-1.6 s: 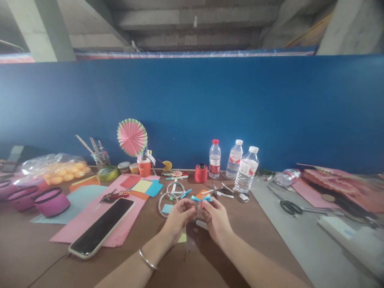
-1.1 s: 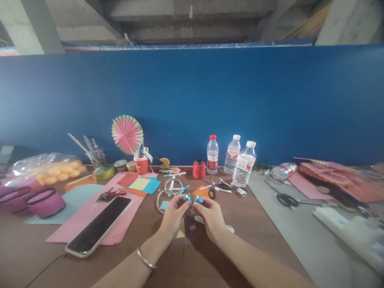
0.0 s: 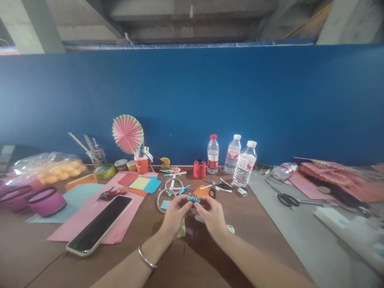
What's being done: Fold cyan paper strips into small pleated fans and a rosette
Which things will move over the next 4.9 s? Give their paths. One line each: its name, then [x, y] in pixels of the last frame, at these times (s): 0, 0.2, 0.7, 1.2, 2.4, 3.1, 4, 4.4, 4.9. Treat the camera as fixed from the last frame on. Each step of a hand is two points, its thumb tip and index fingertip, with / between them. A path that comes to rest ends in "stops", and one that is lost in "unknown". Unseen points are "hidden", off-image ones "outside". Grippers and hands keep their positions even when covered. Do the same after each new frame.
cyan pleated paper fan: [193, 199] [193, 200] [194, 199] [193, 199] [193, 200] [194, 207] [195, 203] [194, 207] [193, 201]
left hand: [193, 202]/[191, 199] [193, 202]/[191, 199] [193, 203]/[192, 199] [193, 202]/[192, 199] [194, 204]/[194, 202] [197, 211]/[194, 210] [191, 208]/[193, 209] [192, 209]/[194, 212] [190, 204]/[192, 198]
right hand: [196, 203]/[196, 201] [195, 203]/[196, 201] [195, 203]/[195, 201] [194, 204]/[194, 201] [196, 202]/[196, 201] [194, 210]/[190, 202] [195, 213]/[195, 194] [194, 207]/[195, 208] [193, 212]/[196, 189]

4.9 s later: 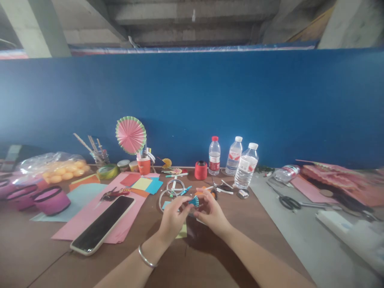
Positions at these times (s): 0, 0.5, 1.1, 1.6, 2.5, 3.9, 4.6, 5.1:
thin white tape roll: [169, 202] [169, 202] [169, 202] [169, 202] [169, 202] hidden [191, 198] [201, 199]
right hand: [195, 213]/[197, 190] [200, 202]/[201, 199] [202, 205]/[200, 206] [202, 205]/[199, 207] [199, 202]/[199, 200] [208, 202]/[203, 199] [200, 203]/[200, 193] [209, 192]/[210, 190]

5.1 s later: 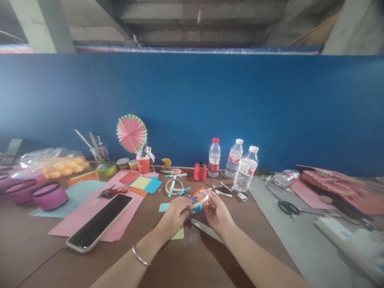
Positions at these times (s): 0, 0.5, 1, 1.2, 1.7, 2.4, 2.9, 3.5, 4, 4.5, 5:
thin white tape roll: [200, 200] [188, 200] [184, 202] [186, 203] [189, 210] [192, 208] [190, 205] [193, 205] [192, 205] [193, 209] [191, 217]
left hand: [193, 210]/[196, 209] [192, 212]/[192, 217] [191, 209]/[192, 204] [185, 198]/[186, 199] [182, 196]/[185, 200] [191, 207]/[193, 211] [183, 200]/[188, 199] [187, 203]/[189, 209] [187, 204]/[189, 205] [191, 210]/[193, 209] [186, 202]/[189, 201]
right hand: [208, 193]/[209, 191] [195, 212]/[192, 201] [194, 215]/[189, 207] [190, 217]/[191, 206] [191, 214]/[196, 224] [196, 209]/[198, 216] [197, 207]/[197, 213] [198, 207]/[197, 214] [201, 204]/[196, 203] [205, 206]/[198, 204] [206, 209]/[200, 212]

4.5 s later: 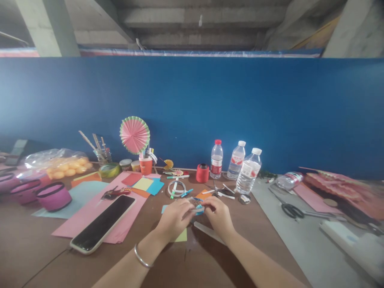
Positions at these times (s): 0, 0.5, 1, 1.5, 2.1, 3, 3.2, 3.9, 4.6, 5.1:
thin white tape roll: [197, 210] [194, 219] [190, 234] [198, 206] [187, 204] [192, 209] [192, 209] [189, 211] [162, 192] [164, 195]
left hand: [194, 212]/[196, 211] [189, 204]/[192, 203] [194, 208]/[194, 217] [193, 211]/[189, 225] [190, 213]/[192, 215] [191, 215]/[193, 225] [190, 217]/[194, 225] [186, 208]/[190, 215] [169, 195]/[172, 195] [186, 196]/[193, 185]
right hand: [208, 208]/[201, 206] [209, 211]/[203, 214] [206, 208]/[202, 207] [218, 204]/[213, 199] [200, 215]/[191, 207] [203, 217]/[195, 215] [198, 217]/[195, 218] [199, 211]/[198, 215] [211, 200]/[206, 193] [213, 196]/[210, 189]

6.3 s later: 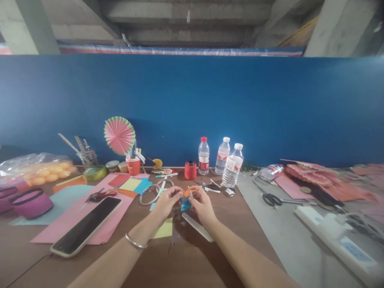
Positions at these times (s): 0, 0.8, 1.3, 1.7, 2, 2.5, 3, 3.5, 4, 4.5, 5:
folded cyan paper strip: [185, 194] [173, 195] [178, 200] [181, 198] stops
short white tape strip: [190, 191] [180, 198] [179, 200] [181, 197] [182, 197] stops
left hand: [183, 192]/[184, 194] [178, 196]/[174, 190] [181, 205]/[181, 197] [180, 197]/[180, 195] [181, 198]/[183, 196] [182, 200]/[185, 197] [182, 200]/[186, 197] [183, 200]/[185, 198] stops
right hand: [189, 197]/[190, 190] [188, 202]/[186, 197] [180, 204]/[181, 205] [184, 200]/[185, 196] [182, 203]/[183, 194] [184, 201]/[188, 194] [184, 200]/[187, 195] [184, 200]/[187, 196] [184, 201]/[187, 196] [184, 200]/[186, 197] [184, 200]/[186, 199]

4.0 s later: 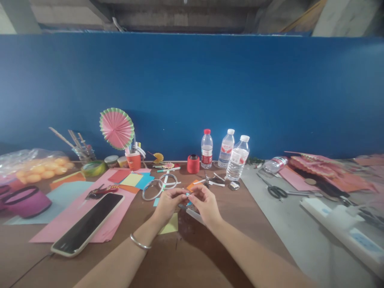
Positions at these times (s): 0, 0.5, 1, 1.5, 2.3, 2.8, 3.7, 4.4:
left hand: [188, 196]/[189, 193] [188, 196]/[189, 195] [187, 196]/[189, 195] [187, 197]/[189, 195] [185, 194]/[187, 197] [186, 193]/[188, 194] [183, 191]/[185, 193] [182, 190]/[182, 191]
right hand: [189, 196]/[192, 191] [189, 196]/[191, 192] [189, 196]/[191, 194] [190, 196]/[190, 192] [191, 197]/[192, 197] [191, 197]/[194, 197] [190, 197]/[190, 198] [191, 195]/[192, 199]

